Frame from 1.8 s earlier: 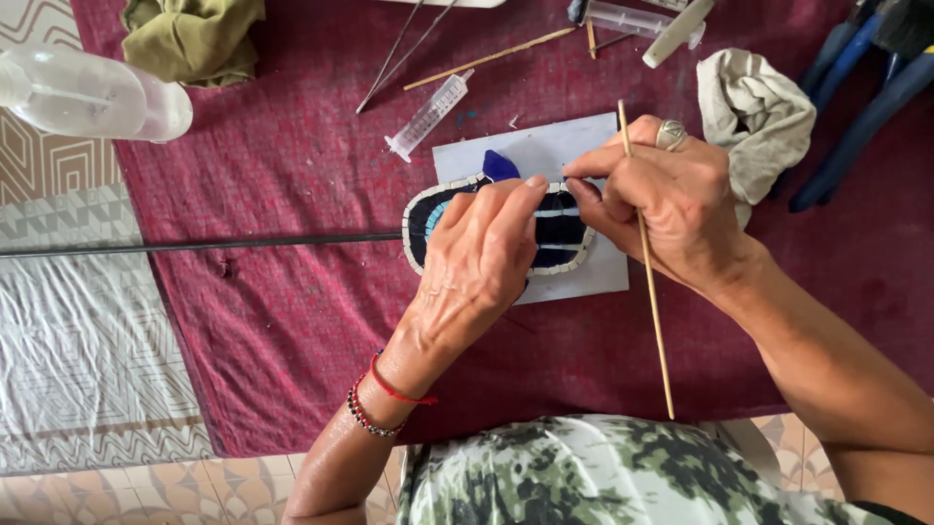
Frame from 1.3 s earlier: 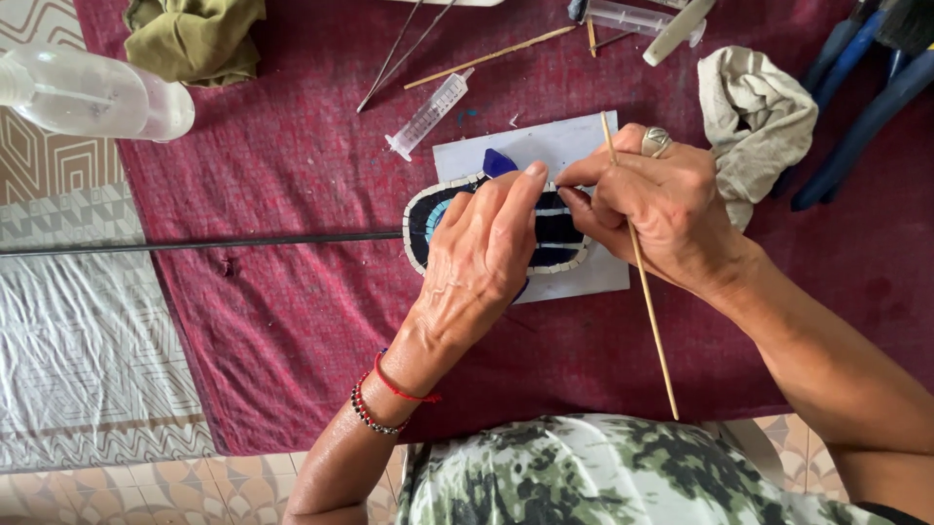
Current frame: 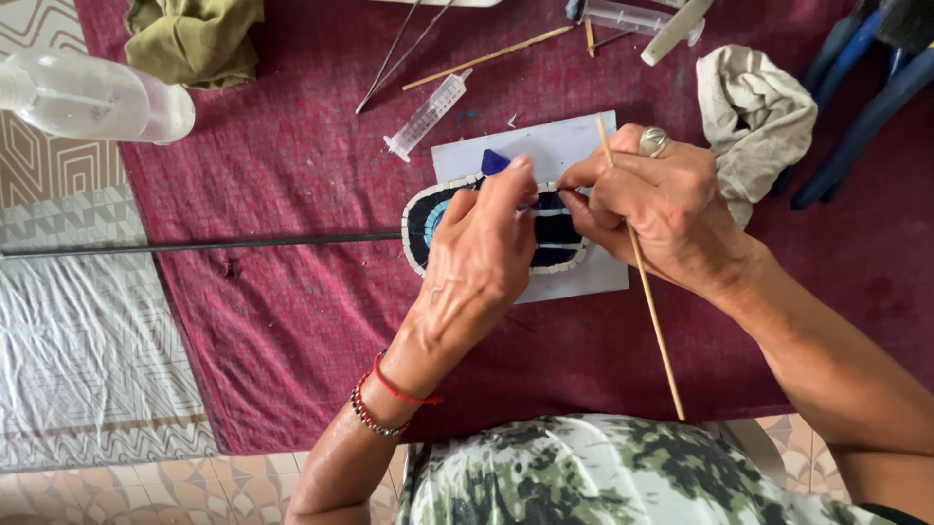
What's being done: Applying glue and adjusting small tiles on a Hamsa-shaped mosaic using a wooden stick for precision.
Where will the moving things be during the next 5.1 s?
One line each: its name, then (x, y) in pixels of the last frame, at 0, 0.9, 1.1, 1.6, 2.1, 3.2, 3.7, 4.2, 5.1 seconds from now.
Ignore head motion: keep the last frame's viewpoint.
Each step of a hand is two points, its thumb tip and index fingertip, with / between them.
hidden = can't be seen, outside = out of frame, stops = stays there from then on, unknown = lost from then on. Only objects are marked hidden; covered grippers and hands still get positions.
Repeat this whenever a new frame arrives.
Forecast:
long wooden stick: (641, 268) (640, 267) (638, 269) (641, 265) (642, 267) (648, 218) (735, 212) (700, 150) (702, 166)
left hand: (518, 218)/(531, 168) (511, 208)/(520, 179) (506, 209)/(520, 182) (499, 230)/(524, 209) (504, 234)/(524, 216) (513, 207)/(525, 171) (503, 236)/(511, 218) (528, 254)/(516, 263) (531, 247)/(515, 259)
right hand: (560, 188)/(613, 220) (558, 197)/(607, 219) (557, 197)/(605, 221) (562, 185)/(616, 218) (559, 188)/(618, 219) (597, 129)/(626, 143) (586, 181)/(583, 174) (559, 184)/(585, 169) (548, 184)/(550, 187)

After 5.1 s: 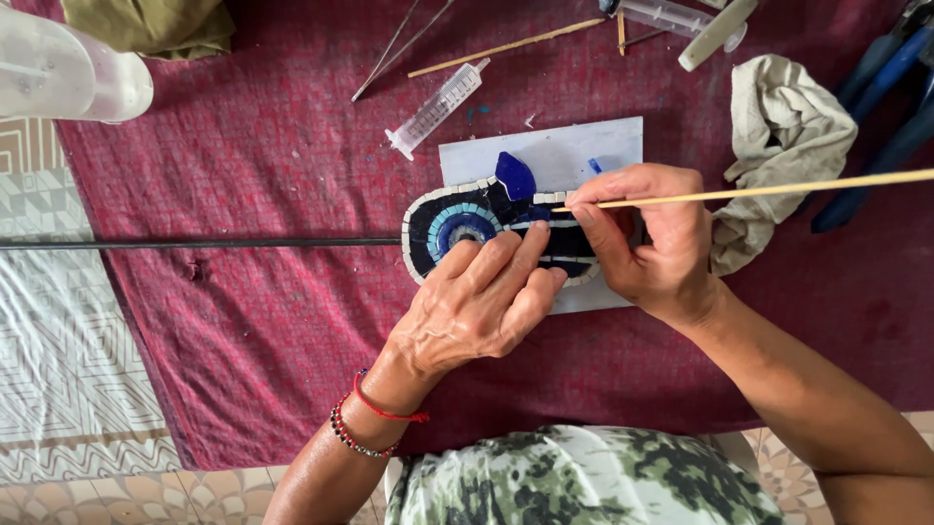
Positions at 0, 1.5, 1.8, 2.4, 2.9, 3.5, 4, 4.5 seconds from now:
long wooden stick: (747, 193) (770, 227) (797, 303) (682, 279) (688, 253) (662, 250) (677, 248) (668, 333)
small blue tile: (595, 166) (595, 166) (595, 166) (595, 166) (595, 166) (594, 161) (592, 168) (561, 237)
left hand: (560, 273)/(539, 283) (561, 273)/(538, 276) (573, 273)/(541, 274) (527, 271)/(525, 276) (514, 261)/(528, 274) (496, 256)/(517, 252) (494, 233)/(509, 204) (544, 255)/(493, 202)
right hand: (574, 199)/(574, 201) (607, 205)/(644, 198) (664, 182)/(657, 169) (644, 208)/(659, 210) (632, 176)/(683, 163) (594, 169)/(655, 163) (613, 174)/(664, 186) (576, 254)/(634, 320)

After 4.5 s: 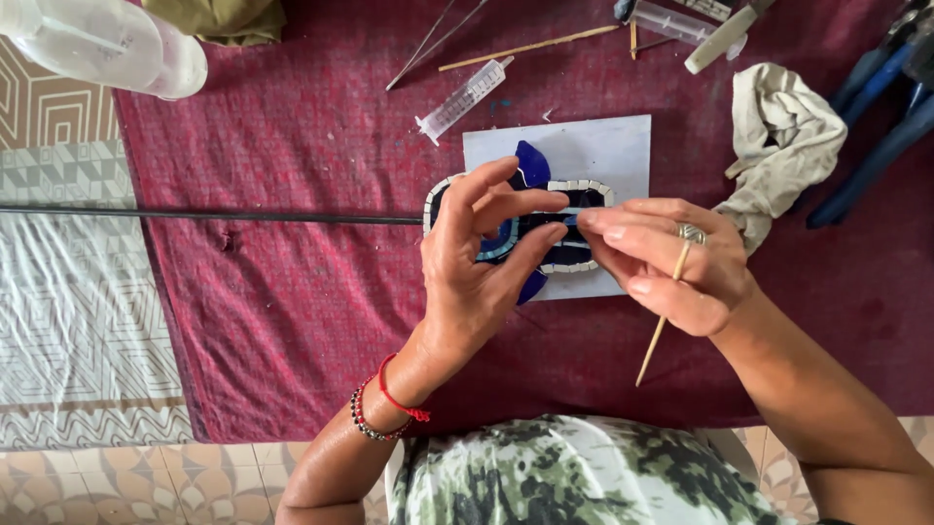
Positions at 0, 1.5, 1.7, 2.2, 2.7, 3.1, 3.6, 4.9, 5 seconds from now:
long wooden stick: (668, 299) (656, 308) (651, 311) (644, 316) (646, 294) (634, 296) (624, 303) (638, 288) (644, 296)
small blue tile: (571, 217) (570, 244) (567, 244) (569, 241) (567, 196) (559, 199) (548, 197) hidden hidden
left hand: (556, 225)/(513, 169) (554, 247)/(489, 187) (549, 244)/(491, 191) (554, 236)/(510, 205) (479, 204)/(428, 159) (493, 209)/(452, 158) (515, 219)/(511, 165) (517, 222)/(519, 164) (518, 222)/(521, 164)
right hand: (584, 230)/(637, 281) (586, 254)/(645, 263) (579, 250)/(638, 272) (567, 250)/(621, 267) (568, 192)/(598, 213) (568, 194)/(586, 219) (558, 194)/(569, 220) (576, 209)/(597, 221) (574, 213)/(594, 230)

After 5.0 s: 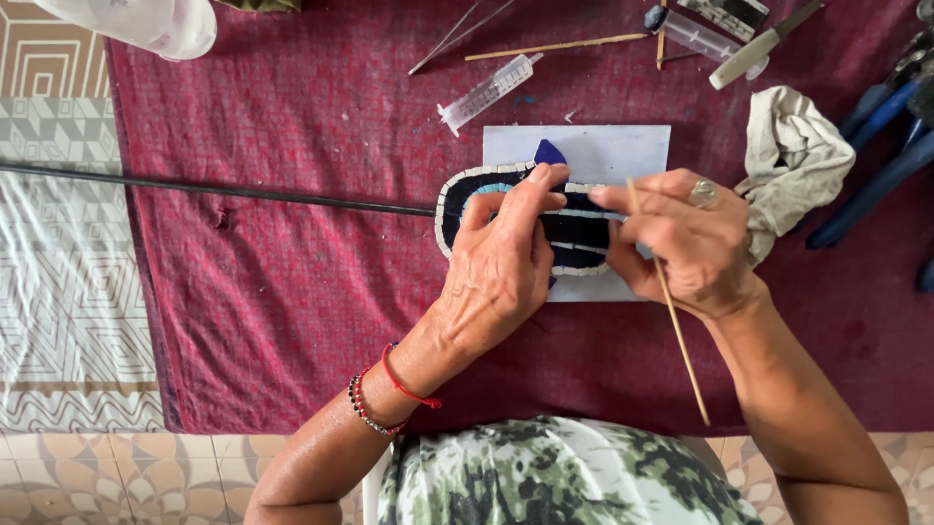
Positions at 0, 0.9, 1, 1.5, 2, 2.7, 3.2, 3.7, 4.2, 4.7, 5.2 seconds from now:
long wooden stick: (668, 302) (702, 285) (695, 283) (651, 294) (632, 202) (610, 93) stops
off-white cloth rag: (795, 163) (795, 163) (795, 163) (795, 163) (795, 163) (795, 163) (784, 183) (726, 301) (733, 255) (604, 201) (588, 197)
left hand: (535, 221)/(548, 162) (498, 208)/(467, 161) (494, 210)/(455, 154) (530, 220)/(486, 179) (525, 225)/(518, 193) (539, 222)/(521, 181) (557, 236)/(557, 211) (676, 313)/(681, 305) (660, 310)/(690, 275) (580, 281)/(588, 262) (583, 278)/(587, 252)
right hand: (597, 215)/(615, 234) (645, 197)/(658, 220) (641, 213)/(652, 224) (609, 223)/(613, 228) (660, 215)/(660, 215) (672, 165)/(707, 198) (804, 145)/(834, 142) (716, 327)/(724, 268) (783, 226)/(745, 225) (596, 197)/(590, 211) (576, 194)/(585, 218)

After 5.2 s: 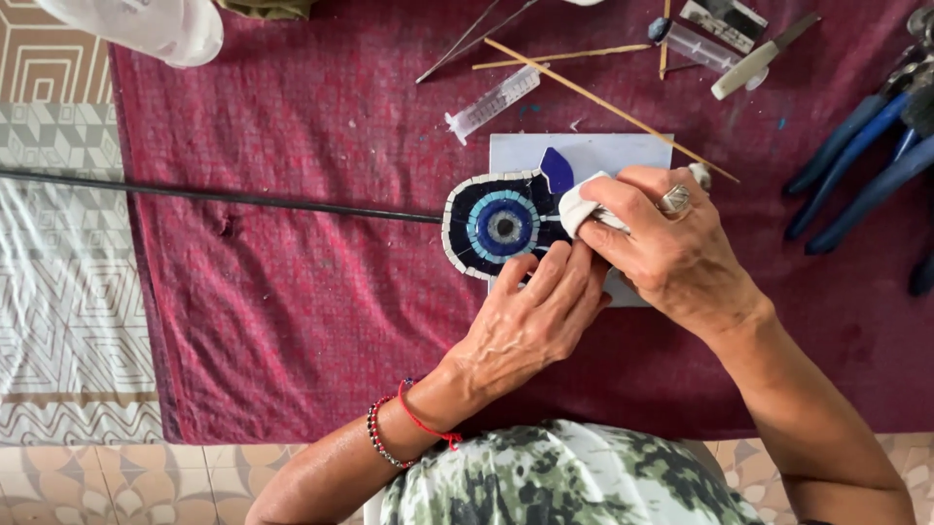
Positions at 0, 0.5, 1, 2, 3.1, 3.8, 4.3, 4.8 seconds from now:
off-white cloth rag: (598, 204) (611, 202) (599, 212) (639, 203) (663, 199) (705, 215) (724, 216) (721, 213)
left hand: (594, 285)/(597, 259) (608, 291)/(597, 255) (597, 284)/(559, 287) (604, 276)/(561, 289) (607, 276)/(560, 287) (531, 237)/(544, 208) (591, 234)/(561, 201) (594, 248)/(570, 199)
right hand: (587, 202)/(595, 225) (613, 197)/(599, 214) (568, 229)/(577, 210) (611, 207)/(627, 221) (632, 195)/(634, 224) (679, 184)/(668, 222) (665, 195)/(667, 228) (660, 195)/(660, 229)

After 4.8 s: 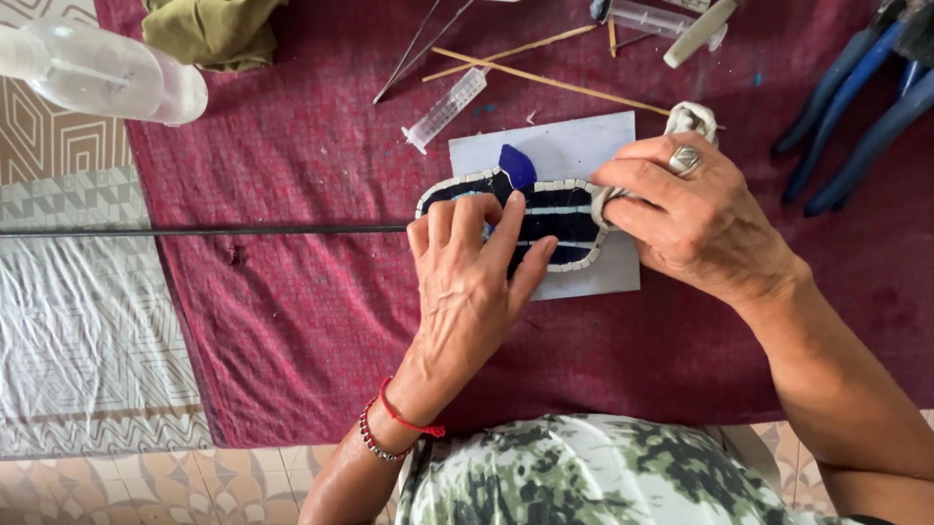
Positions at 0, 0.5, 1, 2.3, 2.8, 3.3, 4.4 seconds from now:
off-white cloth rag: (616, 197) (620, 194) (699, 211) stops
left hand: (552, 239)/(521, 194) (518, 229)/(526, 190) (519, 220)/(521, 201) (531, 214)/(518, 190) (529, 201)/(515, 193) (524, 198)/(516, 195) (519, 204)/(513, 197)
right hand: (608, 178)/(617, 212) (620, 178)/(624, 211) (645, 152)/(645, 164) (645, 171)/(663, 168) (650, 139)/(658, 152) (587, 184)/(558, 174) (574, 163)/(558, 147)

